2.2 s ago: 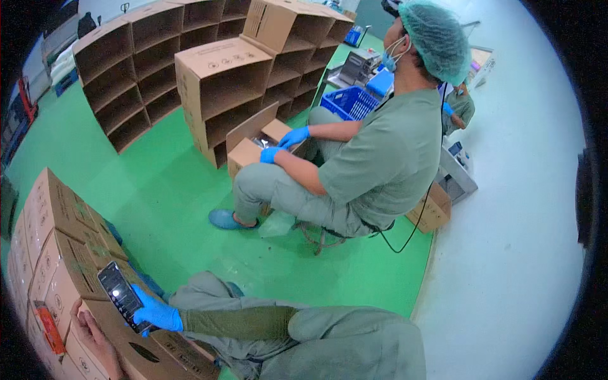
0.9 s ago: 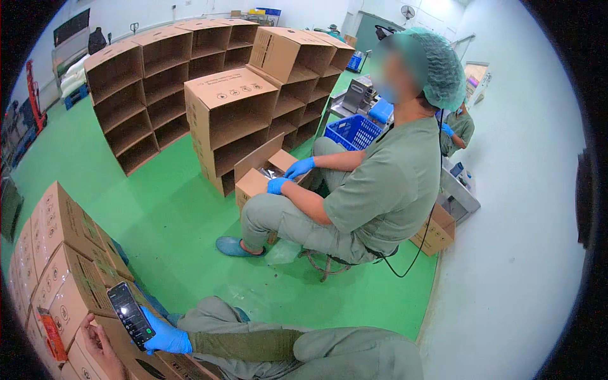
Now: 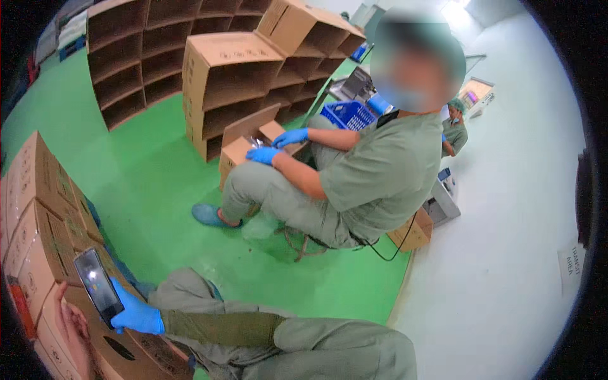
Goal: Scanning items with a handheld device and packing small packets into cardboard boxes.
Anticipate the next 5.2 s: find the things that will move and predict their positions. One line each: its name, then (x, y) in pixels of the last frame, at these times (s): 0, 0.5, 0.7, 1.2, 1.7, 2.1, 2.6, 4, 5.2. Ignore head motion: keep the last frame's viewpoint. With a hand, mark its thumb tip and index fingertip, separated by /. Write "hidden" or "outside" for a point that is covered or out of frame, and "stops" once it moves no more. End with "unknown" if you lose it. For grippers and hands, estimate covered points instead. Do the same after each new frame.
black smartphone: (99, 288) (101, 287) (102, 288) (102, 291) (99, 292) (88, 313) (54, 335) (58, 339) (58, 339)
left hand: (61, 301)/(61, 285) (70, 304)/(68, 288) (73, 305)/(69, 289) (71, 304)/(66, 289) (66, 306)/(48, 288) (97, 314)/(65, 291) (57, 324)/(33, 314) (128, 337)/(109, 305) (129, 336)/(112, 307)
right hand: (113, 323)/(101, 277) (115, 321)/(102, 276) (114, 320)/(102, 278) (116, 322)/(101, 282) (115, 327)/(100, 286) (125, 356)/(93, 304) (116, 329)/(96, 289) (117, 337)/(106, 317) (117, 339)/(107, 316)

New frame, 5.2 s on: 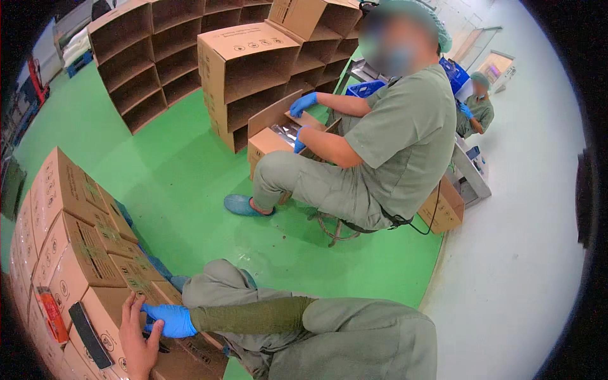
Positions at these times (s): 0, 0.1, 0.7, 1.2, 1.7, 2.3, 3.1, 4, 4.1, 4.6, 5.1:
left hand: (161, 328)/(144, 302) (160, 329)/(143, 303) (158, 329)/(141, 303) (159, 329)/(143, 303) (162, 326)/(143, 302) (161, 328)/(143, 303) (163, 320)/(144, 298) (166, 320)/(147, 298) (168, 317)/(149, 296) (159, 315)/(143, 293) (147, 320)/(135, 306)
right hand: (149, 332)/(140, 310) (149, 331)/(140, 311) (149, 331)/(138, 309) (147, 331)/(138, 309) (150, 326)/(141, 306) (148, 329)/(141, 313) (156, 321)/(143, 309) (156, 315)/(144, 304) (160, 312)/(147, 301) (149, 305)/(138, 290) (172, 344)/(157, 327)

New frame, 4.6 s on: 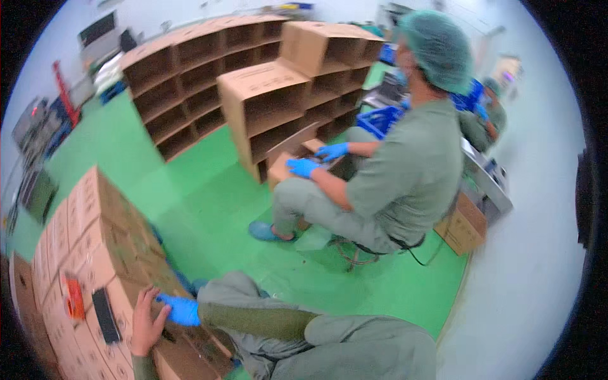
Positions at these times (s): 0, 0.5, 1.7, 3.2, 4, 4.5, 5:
left hand: (167, 311)/(156, 292) (156, 315)/(149, 303) unknown
right hand: (163, 309)/(154, 296) (177, 341)/(166, 326) (188, 368)/(174, 352) (180, 348)/(171, 343) (210, 321)/(217, 323) (200, 316)/(206, 315) (193, 317)/(198, 312)

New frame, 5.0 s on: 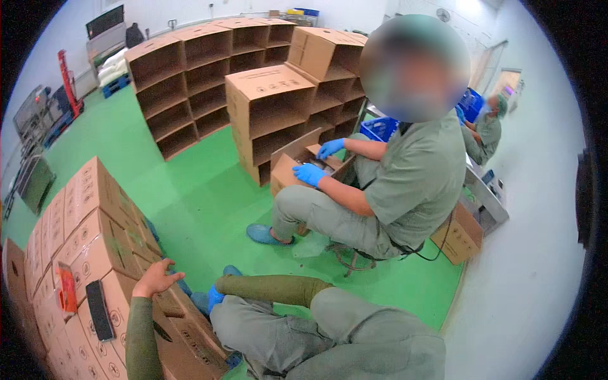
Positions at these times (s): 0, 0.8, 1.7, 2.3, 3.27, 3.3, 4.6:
left hand: (183, 276)/(172, 263) (197, 285)/(190, 269) (196, 289)/(185, 272) (198, 294)/(188, 278) stops
right hand: (194, 312)/(199, 307) (496, 245)/(480, 212) (215, 317)/(215, 317) (211, 314)/(209, 320) (203, 311)/(211, 308) (203, 310)/(211, 308) (207, 306)/(208, 304)

